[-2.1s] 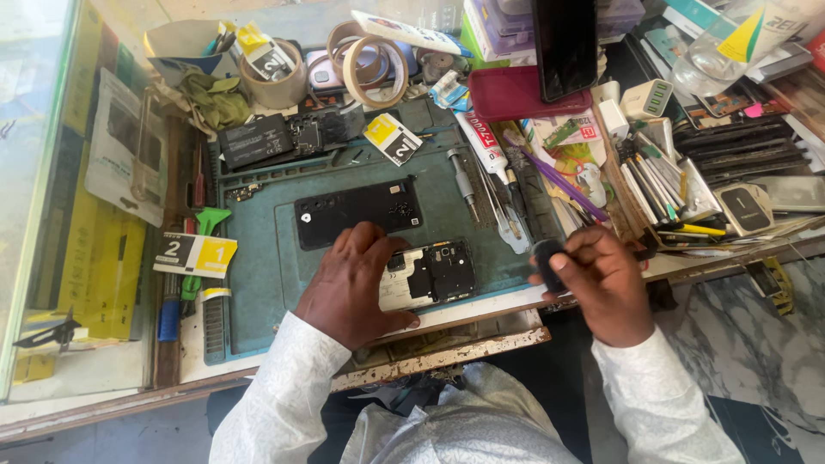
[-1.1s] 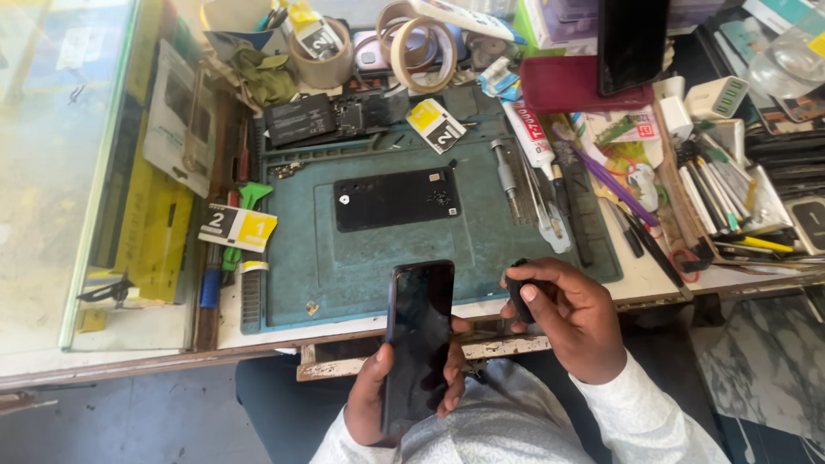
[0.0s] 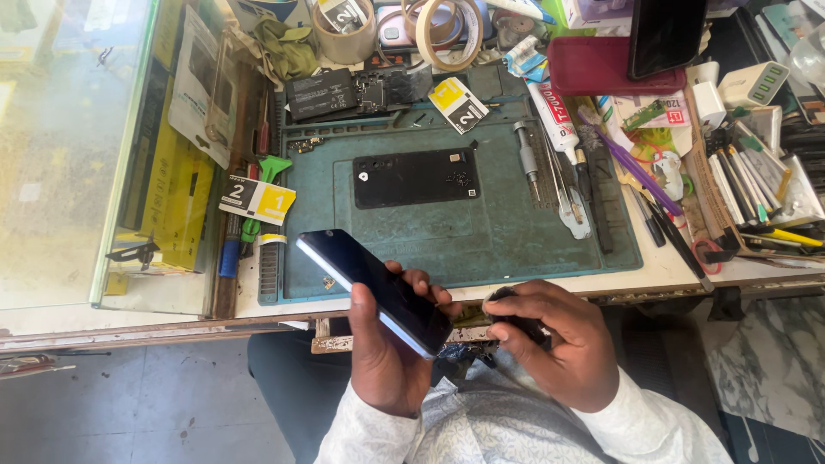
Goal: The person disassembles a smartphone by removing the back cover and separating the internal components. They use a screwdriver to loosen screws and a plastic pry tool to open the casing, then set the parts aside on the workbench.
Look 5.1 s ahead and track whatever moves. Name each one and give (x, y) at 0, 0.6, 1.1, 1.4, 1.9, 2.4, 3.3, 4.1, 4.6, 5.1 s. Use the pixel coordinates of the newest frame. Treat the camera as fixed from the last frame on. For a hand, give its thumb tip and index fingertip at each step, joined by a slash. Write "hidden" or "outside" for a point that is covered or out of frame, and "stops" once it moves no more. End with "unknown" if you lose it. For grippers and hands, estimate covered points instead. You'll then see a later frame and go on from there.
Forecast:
opened smartphone body: (376, 293) (446, 341) (460, 338) (466, 335) (456, 378) (399, 301) (434, 221) (440, 227) (446, 236) (453, 238)
flat black pry tool: (518, 317) (525, 292) (539, 294) (539, 289) (538, 280) (538, 270) (519, 237) (508, 243) (500, 246) hidden
left hand: (353, 292)/(397, 271) (447, 344)/(471, 311) (467, 394)/(457, 323) (475, 392)/(445, 304) (470, 436)/(462, 332) (429, 327)/(392, 296) (446, 250)/(420, 207) (458, 248)/(422, 220) (462, 254)/(435, 228) (467, 258)/(445, 232)
right hand: (497, 334)/(493, 306) (495, 324)/(507, 271) (535, 315)/(520, 271) (526, 306)/(513, 279) (499, 303)/(471, 297) (512, 271)/(506, 251) (487, 241)/(487, 222) (487, 247)/(489, 227) stops

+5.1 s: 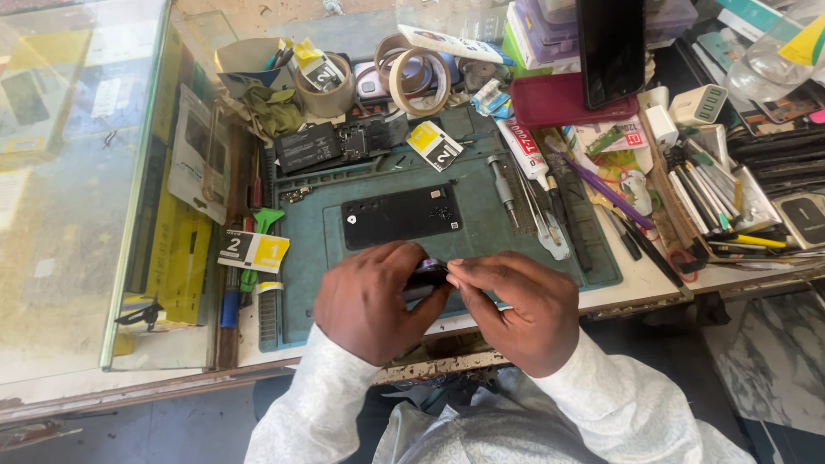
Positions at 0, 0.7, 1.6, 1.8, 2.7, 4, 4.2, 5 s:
opened smartphone body: (425, 276) (433, 278) (458, 281) (435, 286) (383, 297) (357, 306) (374, 290) (431, 246)
flat black pry tool: hidden hidden (493, 277) (510, 285) (441, 300) (388, 321) (398, 310) (442, 266)
left hand: (440, 294)/(418, 271) (448, 294)/(422, 277) (458, 294)/(444, 275) (423, 305)/(413, 281) (401, 322)/(392, 281) (375, 312)/(370, 295) (380, 297)/(367, 275) (441, 251)/(423, 227)
right hand: (463, 281)/(457, 260) (465, 281)/(457, 264) (488, 278)/(478, 261) (484, 289)/(479, 266) (441, 305)/(416, 287) (385, 318)/(351, 303) (405, 281)/(391, 265) (459, 220)/(449, 201)

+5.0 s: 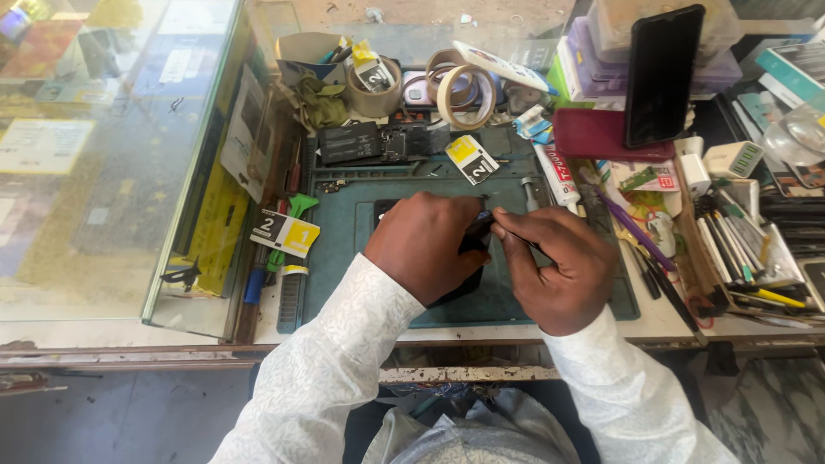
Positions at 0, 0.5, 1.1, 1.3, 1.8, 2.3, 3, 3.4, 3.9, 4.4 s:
opened smartphone body: (472, 251) (478, 242) (456, 251) (461, 253) (478, 274) (486, 273) (483, 275) (480, 277) (440, 284) (413, 298)
flat black pry tool: (488, 270) (524, 244) (499, 276) (509, 262) (524, 290) (529, 292) (518, 288) (511, 286) (502, 293) hidden
left hand: (482, 257)/(467, 232) (491, 266)/(479, 232) (484, 258)/(470, 243) (486, 269)/(475, 234) (451, 293)/(462, 268) (470, 289)/(466, 270) (466, 283)/(467, 271) (463, 290)/(463, 275) (431, 305)/(442, 273) (418, 305)/(427, 282)
right hand: (507, 230)/(503, 210) (513, 241)/(497, 220) (513, 270)/(469, 237) (498, 252)/(479, 227) (503, 282)/(506, 266) (512, 275)/(515, 262) (513, 280)/(503, 260) (523, 283)/(495, 262) (510, 292)/(477, 269) (438, 308)/(413, 290)

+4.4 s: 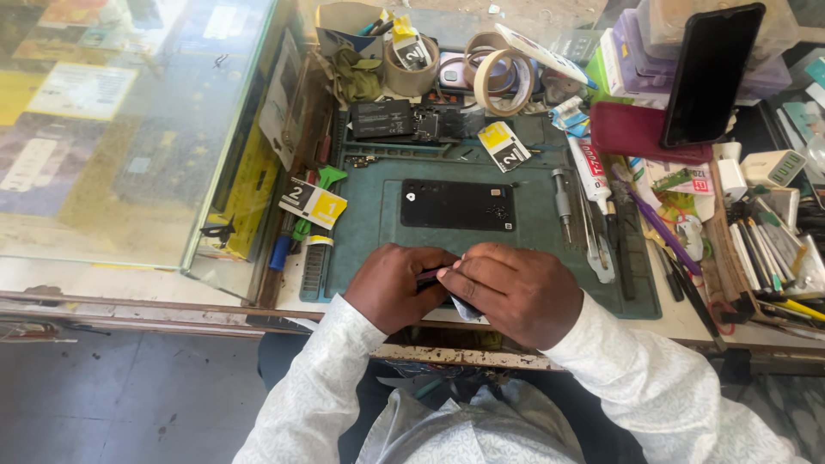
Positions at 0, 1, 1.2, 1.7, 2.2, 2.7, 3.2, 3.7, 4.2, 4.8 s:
opened smartphone body: (441, 281) (414, 310) (423, 286) (469, 281) (503, 277) (486, 273) (461, 279) (453, 274) (454, 272) (454, 267)
flat black pry tool: hidden hidden (477, 294) (588, 223) stops
black phone midframe: hidden hidden hidden hidden (518, 266) (498, 243) (436, 264) stops
left hand: (446, 289)/(456, 267) (431, 305)/(424, 279) (438, 301)/(435, 283) (448, 299)/(451, 278) (477, 318)/(495, 293) (490, 354)/(442, 263) (453, 357)/(424, 306) (462, 356)/(437, 308) (422, 318)/(402, 269) (416, 295)/(408, 258)
right hand: (469, 292)/(446, 272) (415, 305)/(394, 293) (449, 289)/(445, 274) (612, 219)/(648, 173) (520, 300)/(510, 270) (514, 270)/(501, 228) (469, 264)/(445, 234) (472, 324)/(453, 229) (479, 308)/(453, 247) (475, 307)/(471, 270)

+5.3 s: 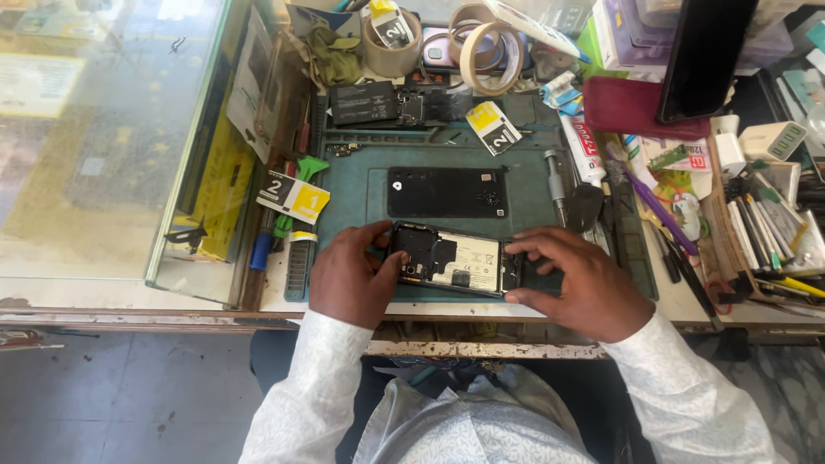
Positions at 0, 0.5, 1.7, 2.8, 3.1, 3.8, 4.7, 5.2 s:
opened smartphone body: (455, 260) (460, 258) (459, 258) (473, 258) (476, 254) (472, 253) (446, 262) (446, 262)
black phone midframe: (428, 254) (432, 253) (431, 253) (449, 253) (451, 250) (449, 249) (422, 255) (422, 255)
left hand: (401, 257)/(387, 225) (399, 251)/(393, 223) (398, 247)/(390, 227) (480, 277)/(456, 222) (478, 265)/(453, 219) (483, 268)/(449, 221) (416, 296)/(408, 210) (416, 296)/(406, 209)
right hand: (509, 304)/(508, 250) (516, 304)/(505, 240) (513, 296)/(525, 284) (536, 295)/(525, 274) (530, 291)/(525, 271) (521, 281)/(525, 270) (480, 262)/(481, 248) (445, 250)/(449, 244)

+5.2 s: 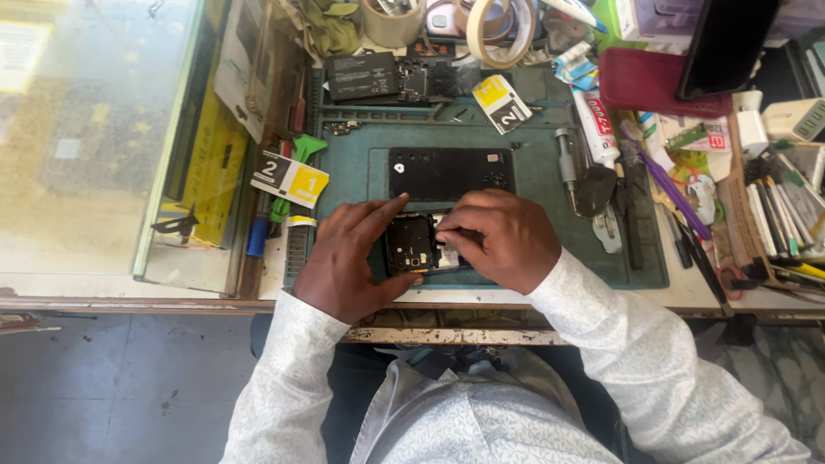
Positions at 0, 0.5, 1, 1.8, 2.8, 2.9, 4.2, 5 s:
black phone midframe: (415, 242) (417, 242) (430, 240) (437, 238) (447, 225) (447, 225) (492, 204) (457, 210)
left hand: (413, 285)/(401, 194) (414, 282)/(400, 191) (415, 284)/(401, 190) (402, 232)/(392, 180) (410, 210)/(403, 171) (411, 211)/(404, 171) (435, 181)/(435, 140) (383, 201)/(442, 178)
right hand: (442, 237)/(447, 231) (444, 238)/(447, 230) (449, 291)/(432, 196) (452, 284)/(432, 203) (459, 278)/(444, 195) (462, 278)/(447, 195) (533, 217)/(471, 193) (472, 269)/(467, 210)

